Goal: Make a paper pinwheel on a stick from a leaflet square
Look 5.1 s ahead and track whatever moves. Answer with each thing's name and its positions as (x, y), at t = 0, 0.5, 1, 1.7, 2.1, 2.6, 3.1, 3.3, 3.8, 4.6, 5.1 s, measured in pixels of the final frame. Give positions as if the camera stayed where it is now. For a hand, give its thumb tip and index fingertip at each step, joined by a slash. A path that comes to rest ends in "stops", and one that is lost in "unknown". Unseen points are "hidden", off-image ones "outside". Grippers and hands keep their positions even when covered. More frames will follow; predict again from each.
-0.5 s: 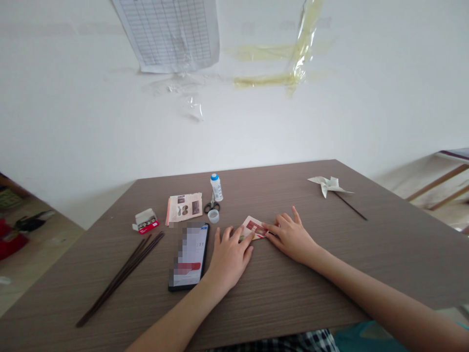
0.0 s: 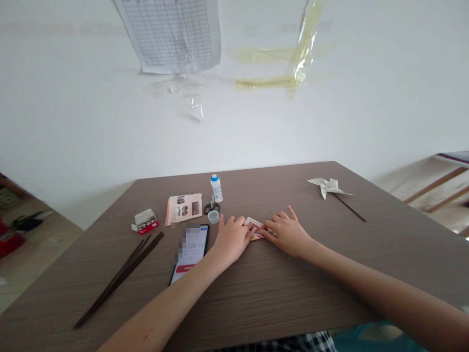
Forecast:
left hand: (250, 231)/(252, 230) (249, 233)/(254, 226) (257, 239)/(254, 227) (249, 238)/(252, 225) (234, 240)/(242, 233) (221, 241)/(233, 235) (232, 234)/(242, 229) (241, 235)/(253, 223) (236, 242)/(248, 230) (242, 240)/(245, 238) (235, 244)/(242, 238)
right hand: (259, 229)/(262, 230) (259, 232)/(261, 229) (256, 236)/(260, 228) (257, 236)/(260, 226) (255, 237)/(250, 222) stops

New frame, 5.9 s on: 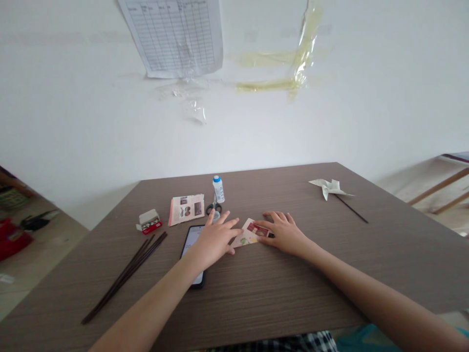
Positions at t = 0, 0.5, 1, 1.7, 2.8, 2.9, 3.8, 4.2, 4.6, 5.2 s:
left hand: (232, 248)/(245, 233) (246, 239)/(251, 225) (247, 239)/(250, 223) (249, 239)/(250, 224) (248, 237)/(249, 229) (249, 238)/(249, 227) (249, 243)/(247, 228) (239, 243)/(244, 229) (231, 244)/(240, 234) (220, 246)/(240, 234)
right hand: (256, 238)/(252, 223) (256, 238)/(252, 223) (258, 236)/(251, 222) (274, 238)/(263, 220) (258, 240)/(251, 227) (257, 241)/(252, 227) (257, 242)/(251, 222) (263, 245)/(253, 223) (268, 246)/(252, 229) (278, 247)/(256, 224)

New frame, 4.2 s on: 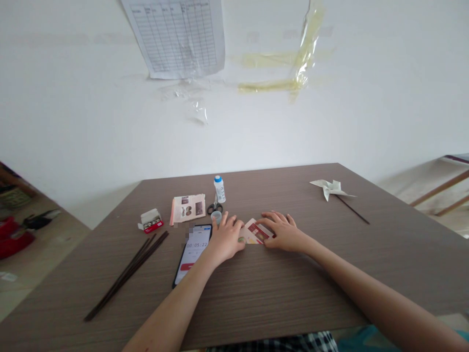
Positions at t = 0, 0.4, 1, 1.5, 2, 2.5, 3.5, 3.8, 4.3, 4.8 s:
left hand: (240, 243)/(245, 229) (232, 244)/(242, 234) (222, 246)/(242, 234) (238, 240)/(242, 237) (241, 242)/(242, 238) (249, 243)/(251, 236) (254, 243)/(255, 227) (248, 244)/(252, 230) (244, 248)/(247, 235) (237, 251)/(244, 235)
right hand: (264, 245)/(254, 224) (269, 246)/(253, 229) (278, 247)/(257, 225) (282, 247)/(260, 230) (283, 245)/(268, 235) (256, 243)/(257, 232) (260, 243)/(257, 230) (265, 243)/(258, 231) (272, 244)/(259, 231) (278, 245)/(260, 232)

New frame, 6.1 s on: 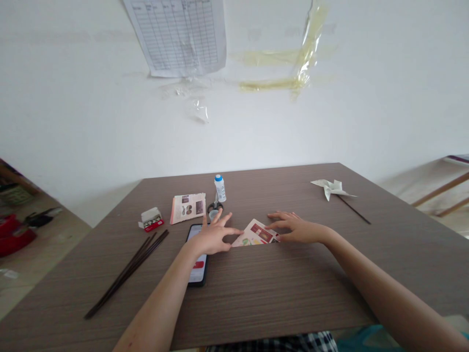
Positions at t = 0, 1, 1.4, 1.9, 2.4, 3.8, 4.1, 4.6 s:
printed leaflet square with red picture: (254, 234) (256, 227) (256, 226) (256, 226) (256, 225) (259, 224) (258, 226) (260, 234)
left hand: (228, 249)/(242, 234) (239, 235)/(243, 228) (241, 234)/(243, 229) (240, 234)/(243, 226) (240, 234)/(244, 224) (241, 227)/(242, 231) (239, 223)/(242, 232) (240, 239)/(242, 237)
right hand: (274, 240)/(263, 232) (269, 230)/(260, 222) (272, 230)/(262, 221) (271, 230)/(261, 222) (273, 229)/(262, 223) (272, 228)/(269, 228) (269, 215)/(272, 231) (270, 234)/(271, 235)

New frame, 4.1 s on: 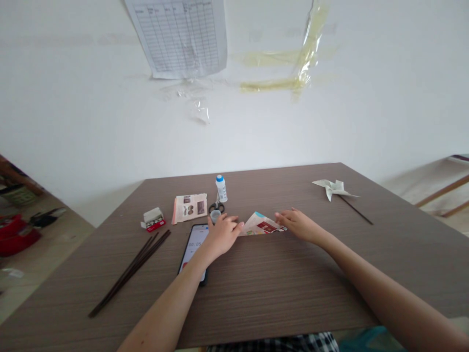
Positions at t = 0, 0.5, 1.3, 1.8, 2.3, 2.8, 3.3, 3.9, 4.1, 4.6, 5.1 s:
left hand: (241, 223)/(243, 232) (242, 238)/(243, 237) (240, 237)/(246, 231) (245, 240)/(251, 228) (241, 239)/(254, 235) (246, 244)/(253, 234) (251, 255)/(255, 236) (250, 257)/(254, 237) (252, 257)/(254, 238) (248, 240)/(248, 240) (242, 229)/(243, 238)
right hand: (271, 215)/(274, 231) (272, 234)/(273, 235) (270, 238)/(261, 236) (264, 240)/(256, 235) (267, 238)/(254, 236) (266, 238)/(258, 237) (270, 248)/(260, 239) (267, 248)/(266, 244) (266, 243)/(266, 243) (267, 227)/(264, 232) (266, 225)/(268, 232)

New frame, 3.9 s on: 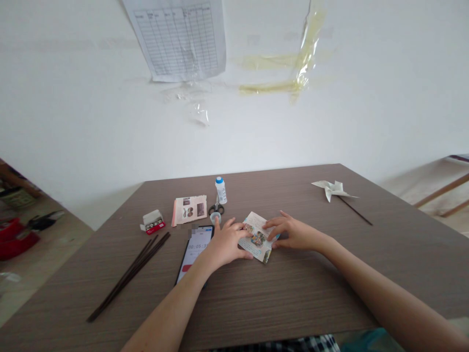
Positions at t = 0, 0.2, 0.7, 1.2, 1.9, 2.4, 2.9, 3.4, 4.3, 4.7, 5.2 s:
printed leaflet square with red picture: (257, 237) (257, 236) (256, 228) stops
left hand: (250, 259)/(254, 239) (252, 260)/(254, 240) (248, 243)/(248, 242) (242, 231)/(243, 240) (242, 234)/(251, 230) (243, 231)/(251, 229) (241, 231)/(248, 227) (242, 232)/(249, 229) (246, 231)/(250, 231) (247, 232)/(254, 226) (246, 232)/(255, 227)
right hand: (267, 250)/(266, 246) (266, 245)/(266, 245) (267, 229)/(264, 234) (266, 227)/(268, 234) (268, 228)/(261, 229) stops

